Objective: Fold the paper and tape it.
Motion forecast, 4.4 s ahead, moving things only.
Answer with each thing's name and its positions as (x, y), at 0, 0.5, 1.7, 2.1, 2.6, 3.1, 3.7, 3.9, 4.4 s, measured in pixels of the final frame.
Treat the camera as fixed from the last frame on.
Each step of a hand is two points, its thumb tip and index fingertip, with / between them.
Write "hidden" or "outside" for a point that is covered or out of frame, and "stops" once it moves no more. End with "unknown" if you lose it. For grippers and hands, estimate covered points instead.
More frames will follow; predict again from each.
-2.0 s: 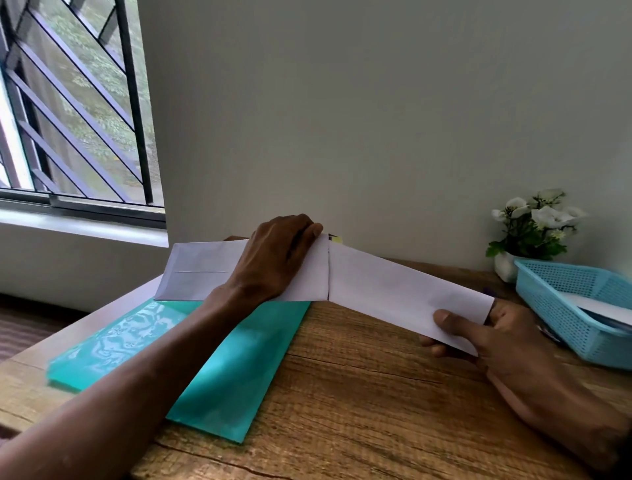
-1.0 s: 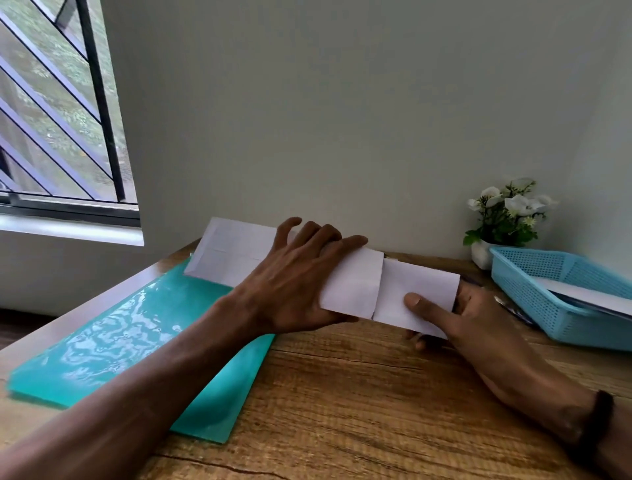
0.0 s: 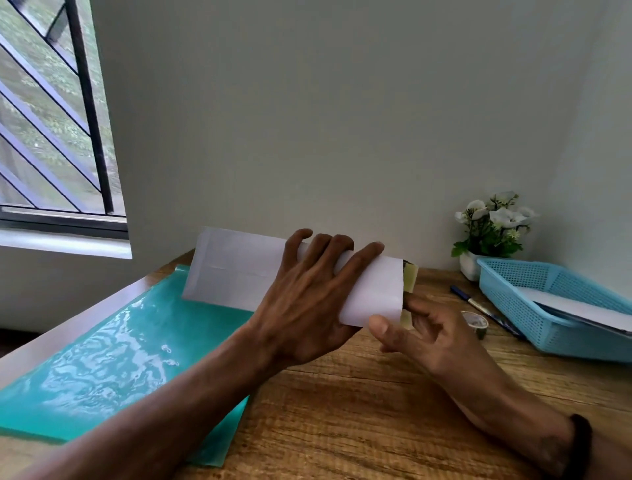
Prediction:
long white envelope: (294, 277) (331, 326) (432, 414) (423, 413) (402, 380) (375, 379) (371, 348) stops
small roll of patterned sticker tape: (475, 324) (475, 324) (475, 324) (475, 324) (475, 324) (475, 324) (475, 324) (475, 324) (426, 298)
left hand: (365, 320)/(370, 243) (383, 263)/(369, 219) (357, 296)/(367, 294) (350, 296)/(362, 291) (358, 269)/(372, 286) (292, 270)/(265, 277) (289, 288)/(261, 269) (289, 288)/(263, 269) (381, 299)/(368, 275)
right hand: (374, 319)/(367, 295) (410, 287)/(418, 262) (373, 294)/(382, 289) (386, 295)/(392, 281) (374, 290)/(362, 270) (327, 339)/(334, 300) (368, 268)/(367, 244) (442, 291)/(444, 264) (424, 318)/(417, 278)

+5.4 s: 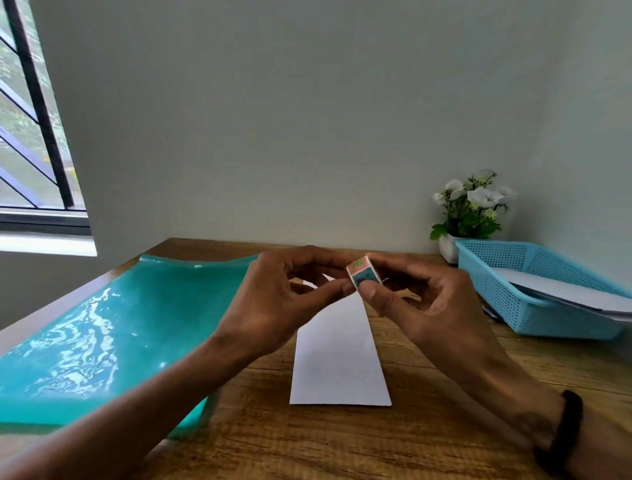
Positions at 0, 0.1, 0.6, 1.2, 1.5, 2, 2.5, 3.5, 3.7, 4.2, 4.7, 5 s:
small roll of patterned sticker tape: (363, 274) (367, 274) (374, 278) (367, 285) (363, 285) (366, 283) (368, 285) (360, 292) (360, 294) (365, 292) (431, 273) (430, 290)
small pink sticker tape piece: hidden hidden hidden hidden hidden hidden hidden (346, 271) (344, 272) (334, 262) stops
left hand: (351, 285)/(352, 258) (353, 284)/(353, 258) (351, 283)/(358, 265) (344, 292)/(340, 292) (342, 293)/(336, 288) (342, 277)/(337, 273) (353, 286)/(357, 274) (336, 265)/(334, 271) (330, 264)/(330, 270) (320, 257)/(322, 259) (320, 258)/(324, 257) (324, 264)/(327, 257)
right hand: (372, 290)/(368, 255) (376, 287)/(369, 255) (379, 290)/(369, 266) (367, 300)/(363, 272) (367, 300)/(360, 271) (373, 294)/(367, 268) (369, 296)/(365, 274) (361, 308)/(362, 276) (361, 311)/(362, 279) (367, 313)/(368, 275) (418, 278)/(433, 251) (415, 297)/(429, 269)

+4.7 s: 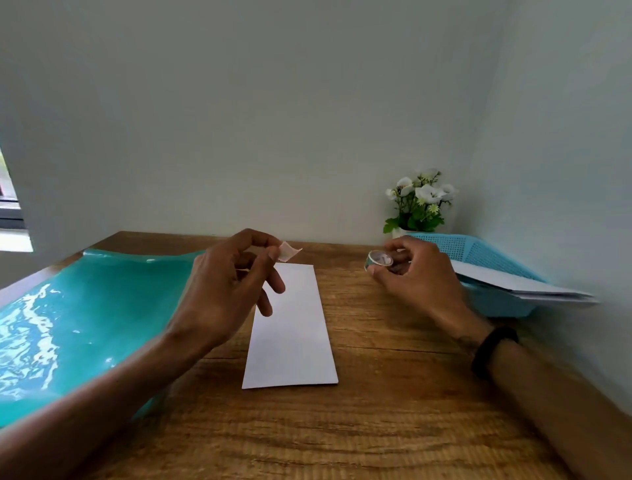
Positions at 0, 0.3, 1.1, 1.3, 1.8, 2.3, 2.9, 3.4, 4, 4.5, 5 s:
long white envelope: (289, 325) (289, 325) (289, 325) (289, 325) (289, 325) (291, 295) (273, 206) (274, 205) (265, 207) (262, 207) (270, 208)
small roll of patterned sticker tape: (379, 262) (379, 278) hidden hidden hidden hidden hidden hidden hidden hidden hidden
small pink sticker tape piece: (287, 252) (290, 255) (329, 299) (322, 287) (321, 309) (322, 290) (316, 274) (318, 274) (314, 282) stops
left hand: (274, 249)/(279, 248) (278, 255)/(281, 248) (312, 288)/(300, 261) (309, 289)/(295, 256) (280, 249)/(265, 250) (304, 309)/(292, 304) (283, 265)/(288, 258) (283, 263)/(287, 252) (301, 286)/(292, 255) (300, 286)/(285, 255) (296, 284)/(288, 260)
right hand: (369, 267)/(383, 243) (366, 285)/(380, 259) (321, 278)/(308, 287) (326, 284)/(314, 285) (323, 310)/(326, 302) (324, 292)/(324, 286) (321, 278)/(317, 273) (324, 274)/(324, 266) (319, 282)/(321, 270) stops

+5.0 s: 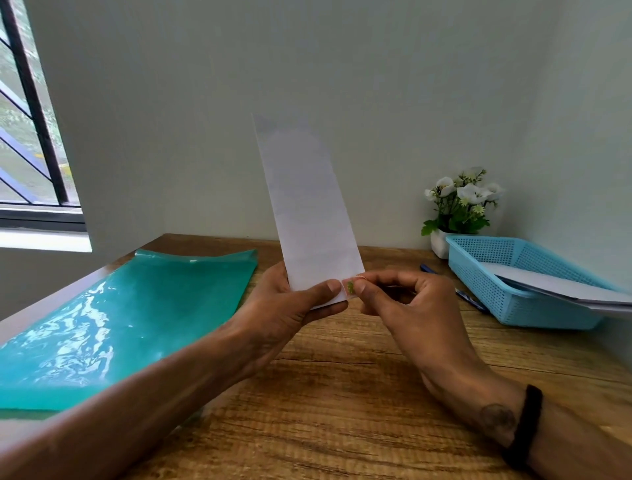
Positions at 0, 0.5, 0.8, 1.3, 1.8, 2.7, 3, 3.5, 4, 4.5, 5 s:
long white envelope: (309, 210) (309, 204) (308, 205) (306, 210) (306, 211) (310, 207) (307, 199) (312, 195) (316, 196) (309, 201) (311, 198)
left hand: (334, 287)/(325, 262) (337, 288)/(326, 259) (338, 286)/(326, 259) (334, 283)/(324, 260) (329, 283)/(326, 263) (342, 292)/(331, 263) (344, 292)/(326, 260) (351, 290)/(331, 256) (344, 296)/(327, 258) stops

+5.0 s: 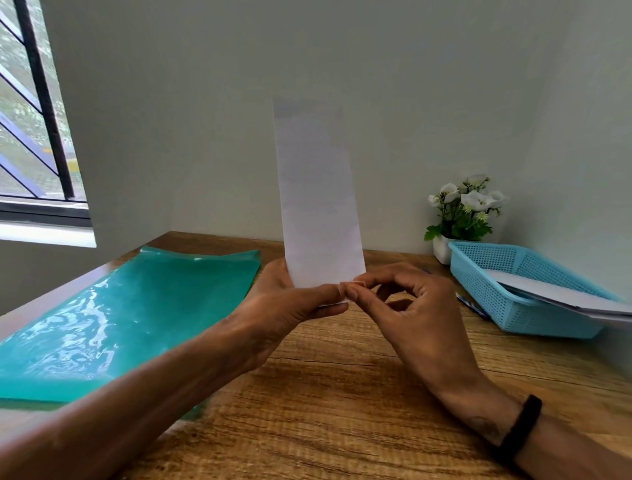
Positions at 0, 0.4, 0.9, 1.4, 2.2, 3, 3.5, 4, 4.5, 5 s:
long white envelope: (319, 201) (323, 206) (316, 218) (325, 218) (505, 171) (573, 279) (557, 290) (553, 286) (583, 301) (568, 294)
small roll of patterned sticker tape: hidden hidden hidden (435, 307) (435, 307) (435, 307) (435, 307) (435, 307) (435, 307) (408, 287)
small pink sticker tape piece: (348, 291) (350, 294) (345, 295) (336, 288) (393, 161) hidden hidden hidden hidden hidden
left hand: (345, 296)/(332, 262) (346, 300)/(329, 263) (340, 296)/(320, 265) (316, 267)/(318, 237) (434, 105)/(443, 56) (476, 319)/(446, 288) (246, 309)/(226, 291) (283, 309)/(272, 275) (620, 315)/(613, 286) (472, 318)/(467, 298)
right hand: (351, 291)/(355, 280) (358, 289)/(375, 259) (355, 302)/(364, 273) (415, 195)/(434, 181) outside outside outside outside outside/(611, 287) (508, 342)/(490, 324)

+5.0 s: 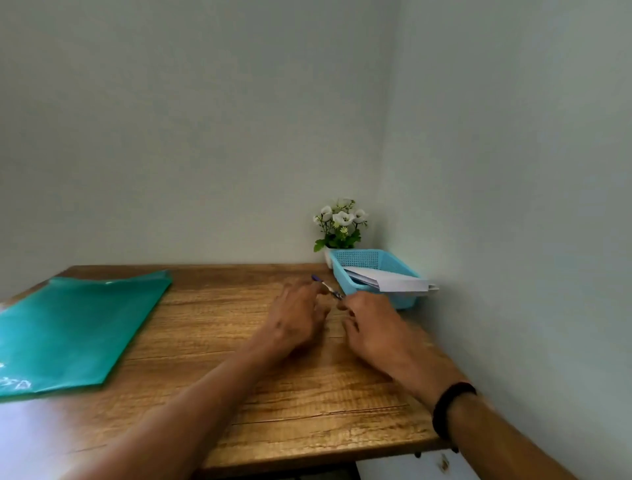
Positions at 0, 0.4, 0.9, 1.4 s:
small roll of patterned sticker tape: (290, 288) (280, 280) (297, 261) (296, 266)
blue and cream pen: (331, 290) (316, 281) (311, 262) (307, 264)
left hand: (329, 304)/(328, 291) (301, 293)/(295, 285) (306, 270)/(310, 256) (292, 275)/(285, 264)
right hand: (343, 315)/(336, 306) (316, 300)/(313, 302) (303, 283)/(305, 279) (303, 278)/(306, 287)

